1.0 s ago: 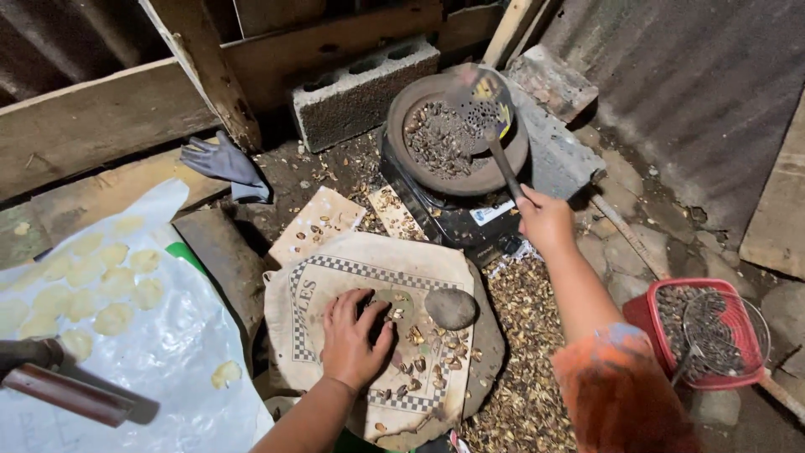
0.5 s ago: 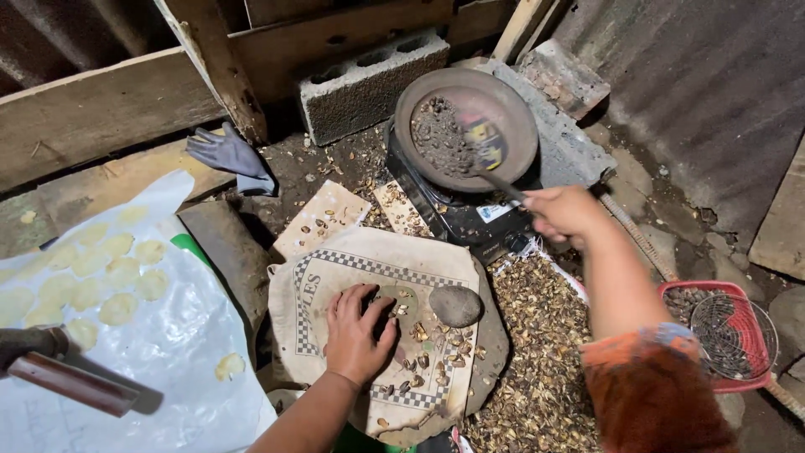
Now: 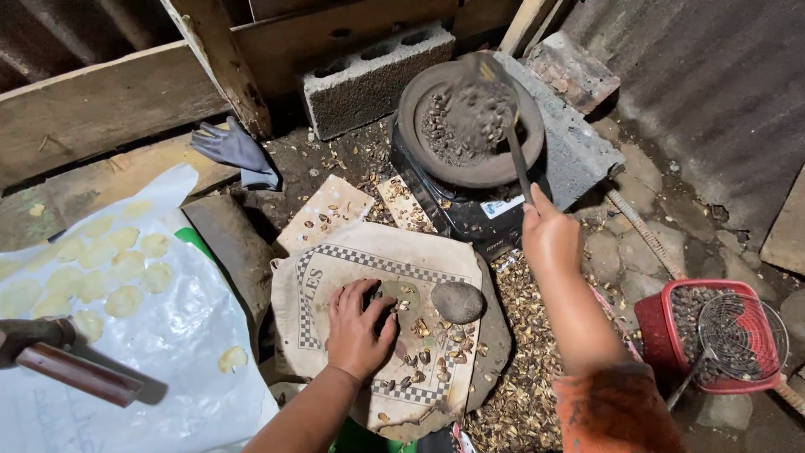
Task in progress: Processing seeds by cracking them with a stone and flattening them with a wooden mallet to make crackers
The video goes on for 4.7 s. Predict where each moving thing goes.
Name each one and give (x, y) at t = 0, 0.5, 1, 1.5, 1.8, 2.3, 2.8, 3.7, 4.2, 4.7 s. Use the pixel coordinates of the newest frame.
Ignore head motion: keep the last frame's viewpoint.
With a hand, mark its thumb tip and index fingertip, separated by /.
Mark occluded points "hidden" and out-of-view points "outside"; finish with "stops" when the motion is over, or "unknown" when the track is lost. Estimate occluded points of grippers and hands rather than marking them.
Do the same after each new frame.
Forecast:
slotted metal skimmer with wooden handle: (508, 126) (503, 117) (478, 161) stops
rounded grey stone: (458, 301) (458, 301) (458, 301) (449, 299) (449, 308) (431, 312) (398, 299) (402, 302) (402, 298) (407, 289)
left hand: (393, 318)/(390, 301) (392, 313)/(384, 282) (385, 307)/(384, 288) (389, 326)/(393, 313) (407, 321)/(402, 313) (392, 308)/(392, 297) (389, 308)/(385, 291) (386, 306)/(383, 295) (387, 301)/(384, 296) (374, 301)/(376, 286)
right hand: (533, 210)/(535, 194) (532, 204)/(534, 181) (403, 305)/(396, 288) (442, 321)/(438, 289) (440, 324)/(453, 290) (426, 318)/(437, 292) (404, 323)/(406, 293) (402, 319)/(402, 290) (405, 312)/(405, 286) (406, 296)/(413, 273)

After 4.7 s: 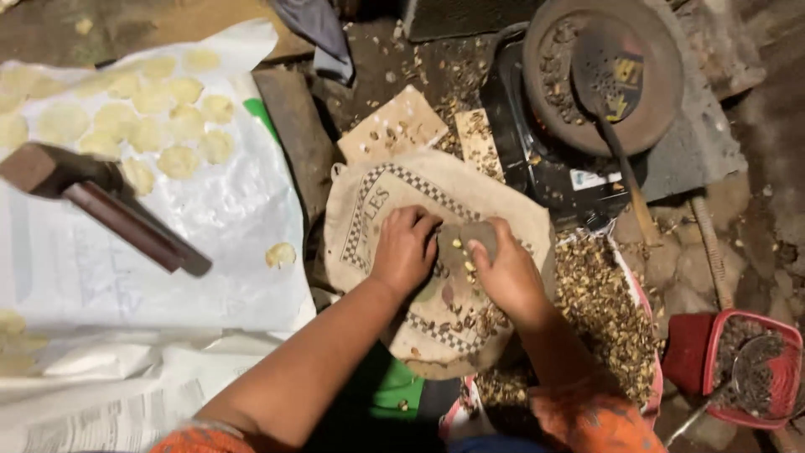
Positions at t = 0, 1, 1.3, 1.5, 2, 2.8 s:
rounded grey stone: (478, 242) (461, 241) (450, 234) (465, 232) (473, 228) (432, 229)
left hand: (433, 242)/(439, 227) (433, 239)/(432, 232) (430, 242)/(433, 221) (429, 238)/(433, 223) (443, 237)/(440, 226) (408, 229)/(414, 206)
right hand: (474, 248)/(485, 225) (458, 257)/(460, 228) (453, 250)/(455, 218) (460, 240)/(473, 213) (464, 243)/(477, 212) (439, 237)/(444, 207)

